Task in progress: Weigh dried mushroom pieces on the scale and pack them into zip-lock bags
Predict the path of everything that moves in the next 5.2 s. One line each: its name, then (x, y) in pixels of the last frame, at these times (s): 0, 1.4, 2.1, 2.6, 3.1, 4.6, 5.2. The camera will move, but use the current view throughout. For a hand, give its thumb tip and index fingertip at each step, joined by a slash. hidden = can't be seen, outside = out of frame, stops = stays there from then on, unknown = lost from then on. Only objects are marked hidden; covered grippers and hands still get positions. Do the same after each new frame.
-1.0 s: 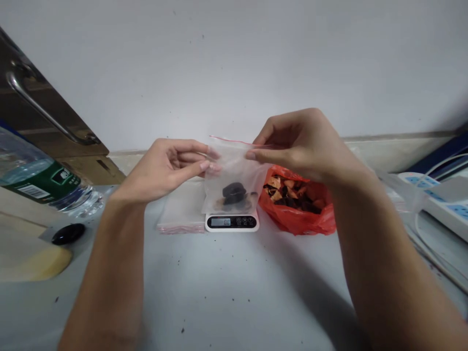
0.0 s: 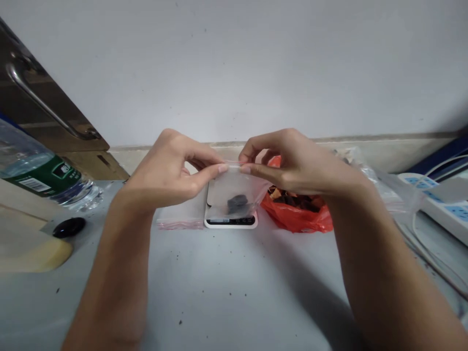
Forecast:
clear zip-lock bag: (235, 191) (413, 111) (373, 178) (373, 178) (373, 178) hidden hidden
right hand: (238, 168)/(246, 176) (406, 126)/(375, 97) (354, 180)/(349, 156) (286, 205)/(270, 185) (279, 196)/(267, 188) unknown

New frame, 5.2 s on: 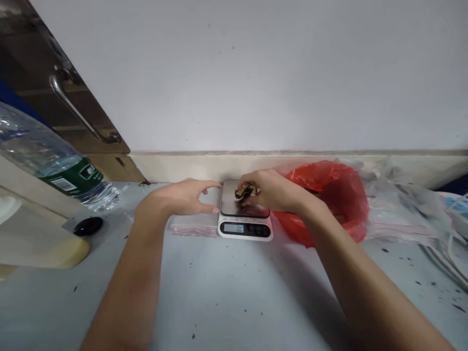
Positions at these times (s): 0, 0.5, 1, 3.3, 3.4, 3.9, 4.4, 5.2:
clear zip-lock bag: (196, 216) (196, 216) (196, 216) (214, 189) (220, 184) (229, 183) (231, 191) (231, 189)
left hand: (219, 212)/(219, 187) (218, 217)/(215, 200) (186, 217)/(197, 217) (208, 190)/(210, 184) (213, 187)/(213, 176) (225, 173)/(225, 164) (248, 224)/(247, 151) (244, 211)/(244, 169)
right hand: (250, 201)/(236, 198) (261, 190)/(243, 184) (266, 171)/(257, 172) unknown

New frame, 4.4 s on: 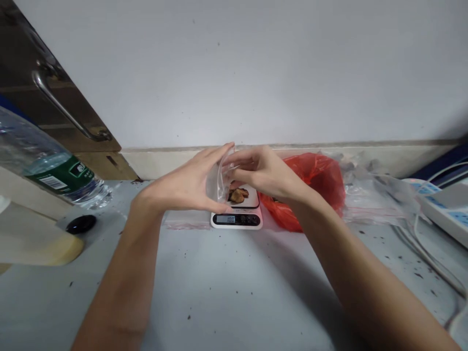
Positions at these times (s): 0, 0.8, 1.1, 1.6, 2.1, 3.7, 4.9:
clear zip-lock bag: (219, 181) (219, 180) (220, 179) (207, 188) (207, 191) (203, 199) (197, 203)
handful of dried mushroom pieces: (237, 195) (237, 195) (237, 195) (232, 186) (232, 188) (196, 210) (188, 215)
left hand: (236, 212)/(235, 145) (233, 200)/(233, 162) (229, 197)/(223, 162) (214, 205)/(210, 173) (214, 207)/(211, 176) (232, 201)/(220, 179) (224, 211)/(212, 191)
right hand: (230, 179)/(219, 179) (234, 183)/(226, 187) (237, 167)/(238, 180) (224, 195)/(223, 172) (231, 199)/(225, 184) (219, 187)/(219, 180) (243, 184)/(230, 184)

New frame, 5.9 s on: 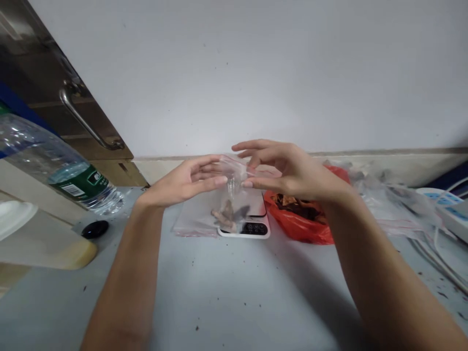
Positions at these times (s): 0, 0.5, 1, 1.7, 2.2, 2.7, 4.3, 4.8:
clear zip-lock bag: (231, 193) (243, 186) (246, 195) (245, 197) (256, 193) (390, 164) (382, 196) (382, 196)
handful of dried mushroom pieces: (228, 214) (240, 206) (245, 212) (245, 212) (251, 207) (327, 186) hidden hidden
left hand: (235, 186)/(236, 164) (234, 177)/(227, 160) (235, 169)/(230, 179) (229, 170)/(224, 186) (231, 166)/(228, 182) (371, 132)/(374, 141) (263, 205)/(261, 216) (260, 205)/(259, 216)
right hand: (240, 185)/(249, 185) (245, 175)/(266, 175) (246, 178)/(257, 174) (250, 181)/(269, 182) (272, 171)/(291, 175) (341, 171)/(314, 171) (294, 208)/(281, 209) (306, 195)/(293, 203)

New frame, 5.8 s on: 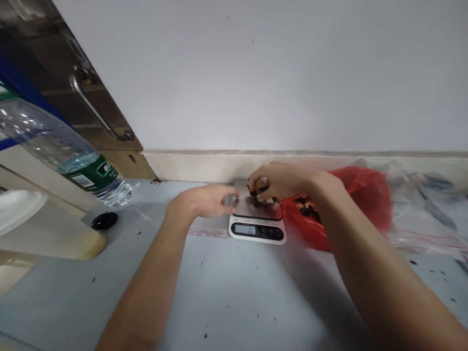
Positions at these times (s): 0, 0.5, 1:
right hand: (265, 197)/(257, 202) (264, 202)/(253, 189) (260, 187)/(269, 189)

